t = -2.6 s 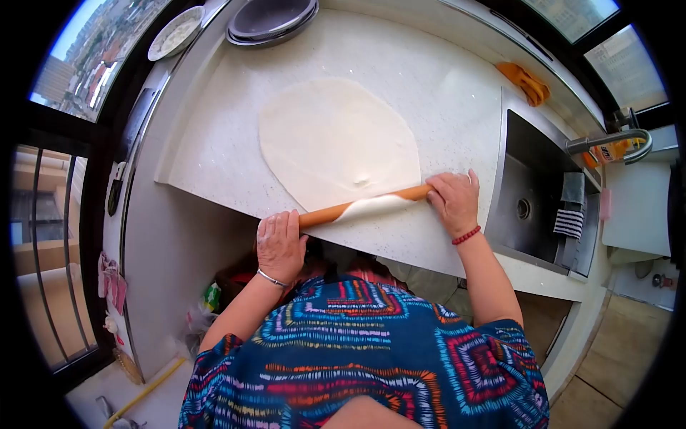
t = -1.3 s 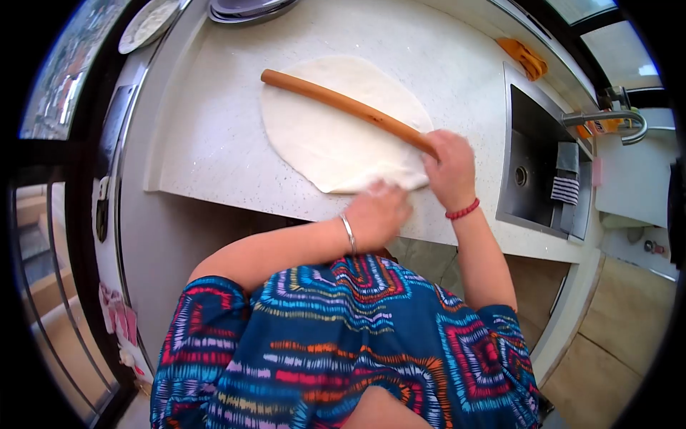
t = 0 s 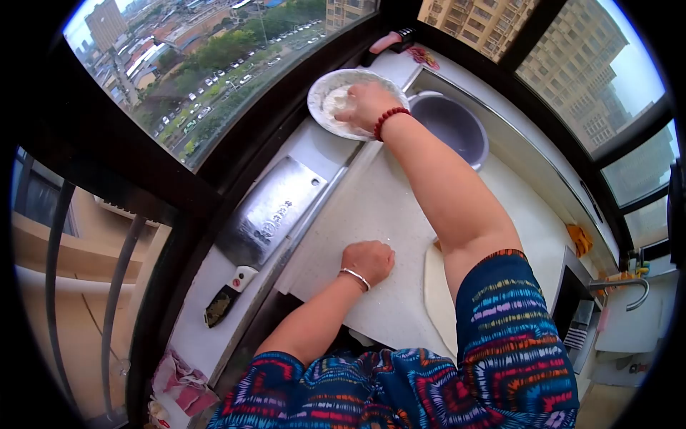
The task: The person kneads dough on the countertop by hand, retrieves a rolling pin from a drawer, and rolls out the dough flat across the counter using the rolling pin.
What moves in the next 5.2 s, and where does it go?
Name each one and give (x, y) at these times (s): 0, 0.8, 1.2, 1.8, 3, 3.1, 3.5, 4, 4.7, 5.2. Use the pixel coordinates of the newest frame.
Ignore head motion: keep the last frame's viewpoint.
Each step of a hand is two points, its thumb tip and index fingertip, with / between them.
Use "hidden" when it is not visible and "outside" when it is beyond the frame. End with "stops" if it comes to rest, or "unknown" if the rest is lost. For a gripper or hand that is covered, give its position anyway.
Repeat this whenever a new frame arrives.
wooden rolling pin: (442, 246) (442, 246) (442, 246) (442, 246) (472, 275) (472, 282) (489, 295) (468, 327) (469, 339) (467, 342)
sheet of dough: (439, 295) (439, 295) (439, 295) (439, 295) (452, 289) (450, 289) (475, 275) (467, 285) (470, 289) (470, 291)
left hand: (391, 253)/(381, 259) (391, 255)/(383, 261) (387, 252)/(379, 258) (430, 276)/(423, 285) (457, 325)/(451, 331) (458, 322)/(450, 330) (512, 269)/(504, 277) (460, 339)/(472, 311) (468, 361)/(479, 320) (468, 365)/(479, 324)
right hand: (343, 111)/(352, 99) (356, 90)/(354, 91) (393, 130)/(384, 136) (512, 330)/(506, 328) (500, 316)/(505, 304) (497, 316)/(501, 304) (518, 338)/(531, 326) (457, 345)/(471, 324) (468, 348)/(483, 328) (465, 355)/(478, 335)

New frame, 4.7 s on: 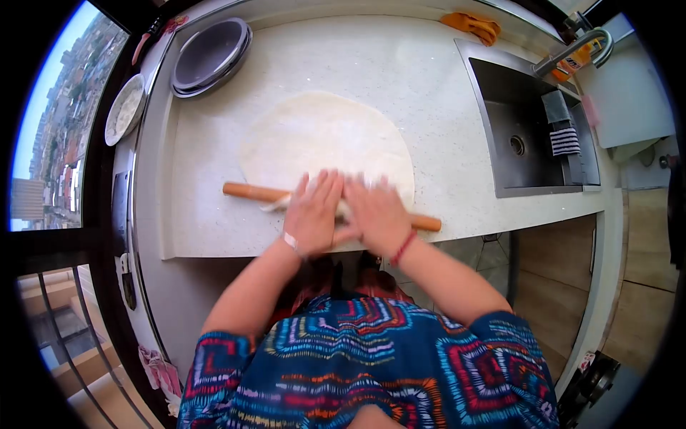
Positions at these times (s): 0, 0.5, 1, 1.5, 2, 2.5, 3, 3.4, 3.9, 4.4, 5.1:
wooden rolling pin: (332, 205) (335, 210) (332, 163) (328, 131) (327, 186) (313, 98) (319, 116) (334, 181) (327, 189) (351, 113) (311, 127)
sheet of dough: (327, 150) (325, 152) (330, 136) (329, 122) (319, 169) (313, 93) (318, 104) (318, 131) (318, 135) (309, 141) (307, 142)
left hand: (359, 232)/(337, 177) (366, 237)/(341, 181) (336, 142)/(314, 112) (299, 114)/(280, 86) (276, 202)/(252, 174) (252, 98)/(240, 101) (258, 97)/(238, 91) (272, 211)/(245, 174) (238, 197)/(239, 194) (287, 176)/(278, 163) (238, 168)/(245, 168)
right hand: (346, 216)/(347, 182) (352, 226)/(348, 194) (353, 164)/(361, 136) (365, 116)/(378, 89) (381, 192)/(376, 158) (366, 80)/(371, 70) (378, 72)/(388, 62) (404, 182)/(412, 157) (405, 225)/(408, 211) (402, 192)/(409, 177) (366, 179)/(372, 163)

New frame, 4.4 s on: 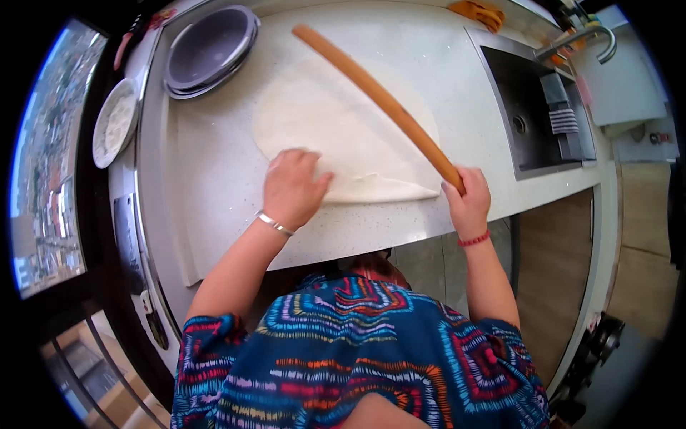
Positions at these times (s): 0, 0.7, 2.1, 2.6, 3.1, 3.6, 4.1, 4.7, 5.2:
wooden rolling pin: (391, 107) (346, 122) (330, 177) (320, 190) (316, 183) (330, 163) (333, 159) (365, 99) (344, 129)
sheet of dough: (343, 137) (341, 138) (354, 129) (348, 130) (345, 132) (347, 128) (350, 121) (365, 93) (340, 128)
left hand: (329, 178)/(315, 164) (268, 174)/(273, 172) (314, 192)/(311, 146) (327, 223)/(316, 162) (335, 217)/(323, 158) (347, 172)/(345, 116) (320, 142)/(309, 103) (313, 107)/(306, 82) (272, 147)/(255, 139)
right hand: (446, 185)/(453, 171) (408, 174)/(414, 157) (313, 204)/(319, 162) (309, 215)/(320, 173) (316, 207)/(320, 167) (336, 182)/(351, 147) (340, 176)/(349, 138) (370, 116)/(376, 94) (346, 110)/(335, 83)

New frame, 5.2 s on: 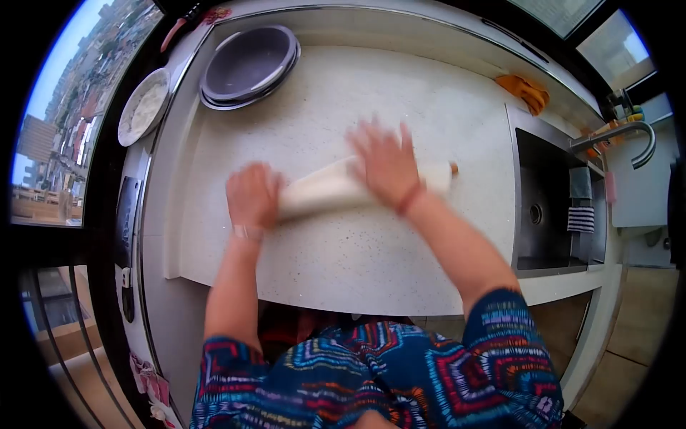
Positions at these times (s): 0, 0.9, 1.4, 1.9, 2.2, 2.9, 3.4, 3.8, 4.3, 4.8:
wooden rolling pin: (348, 188) (380, 254) (385, 262) (352, 199) (356, 213) (322, 240) (320, 244) (349, 208) (336, 210) (335, 209)
sheet of dough: (345, 186) (361, 190) (367, 200) (359, 196) (368, 181) (351, 182) (351, 181) (343, 195) (346, 194) (365, 174)
left hand: (276, 185)/(263, 171) (312, 286)/(297, 260) (283, 266)/(273, 251) (298, 222)/(293, 240) (354, 169)/(343, 194) (306, 260)/(313, 228) (320, 289)/(326, 228) (319, 236)/(321, 215) (286, 263)/(290, 259) (362, 155)/(365, 147)
right hand: (355, 170)/(353, 139) (466, 221)/(463, 207) (456, 289)/(461, 277) (402, 252)/(410, 239) (411, 277)/(427, 259) (312, 268)/(317, 239) (321, 263)/(329, 234) (363, 247)/(371, 220) (361, 242)/(362, 223) (375, 241)/(380, 220)

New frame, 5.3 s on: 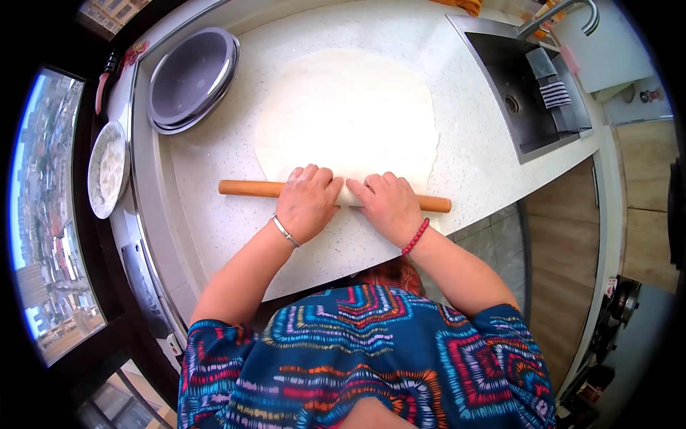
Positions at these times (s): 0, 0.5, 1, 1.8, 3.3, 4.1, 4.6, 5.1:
wooden rolling pin: (334, 194) (334, 220) (349, 137) (352, 81) (411, 190) (354, 171) (361, 160) (361, 160)
sheet of dough: (346, 127) (348, 136) (356, 103) (348, 74) (341, 156) (345, 161) stops
left hand: (332, 206)/(340, 180) (350, 256)/(356, 215) (352, 104)/(338, 71) (324, 96)/(310, 66) (403, 263)/(391, 246) (282, 226)/(275, 219) (247, 231)/(248, 243) (251, 232)/(250, 242)
right hand: (364, 198)/(353, 183) (372, 243)/(362, 220) (354, 144)/(370, 110) (380, 96)/(381, 67) (456, 123)/(449, 115) (442, 153)/(434, 137) (115, 178)/(111, 172) (116, 172)/(117, 167)

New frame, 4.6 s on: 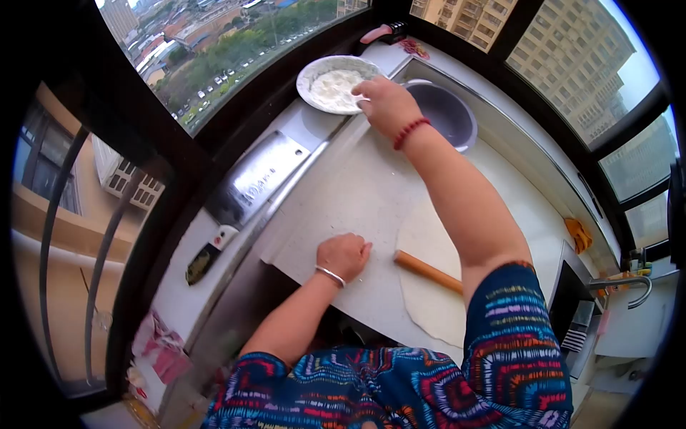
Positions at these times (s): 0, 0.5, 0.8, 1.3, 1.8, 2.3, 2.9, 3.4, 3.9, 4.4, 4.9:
wooden rolling pin: (450, 283) (450, 283) (450, 283) (450, 283) (450, 283) (450, 283) (449, 277) (444, 280) (440, 290) (437, 298) (435, 300)
sheet of dough: (439, 273) (439, 273) (439, 273) (439, 273) (439, 273) (439, 273) (447, 260) (453, 249) stops
left hand: (369, 245)/(357, 252) (372, 249)/(361, 253) (371, 248)/(361, 252) (386, 257)/(379, 268) (403, 279)/(396, 282) (409, 287)/(402, 285) (459, 314)/(454, 321) (463, 307)/(471, 281) (478, 312)/(482, 275) (475, 332)/(482, 289) (468, 326)/(477, 288)
right hand: (362, 106)/(360, 96) (337, 92)/(338, 90) (342, 80)/(342, 84) (517, 291)/(512, 289) (506, 283)/(495, 277) (529, 254)/(524, 239) (506, 314)/(510, 301) (472, 307)/(483, 288) (476, 304)/(484, 287) (474, 315)/(485, 296) (472, 322)/(489, 299)

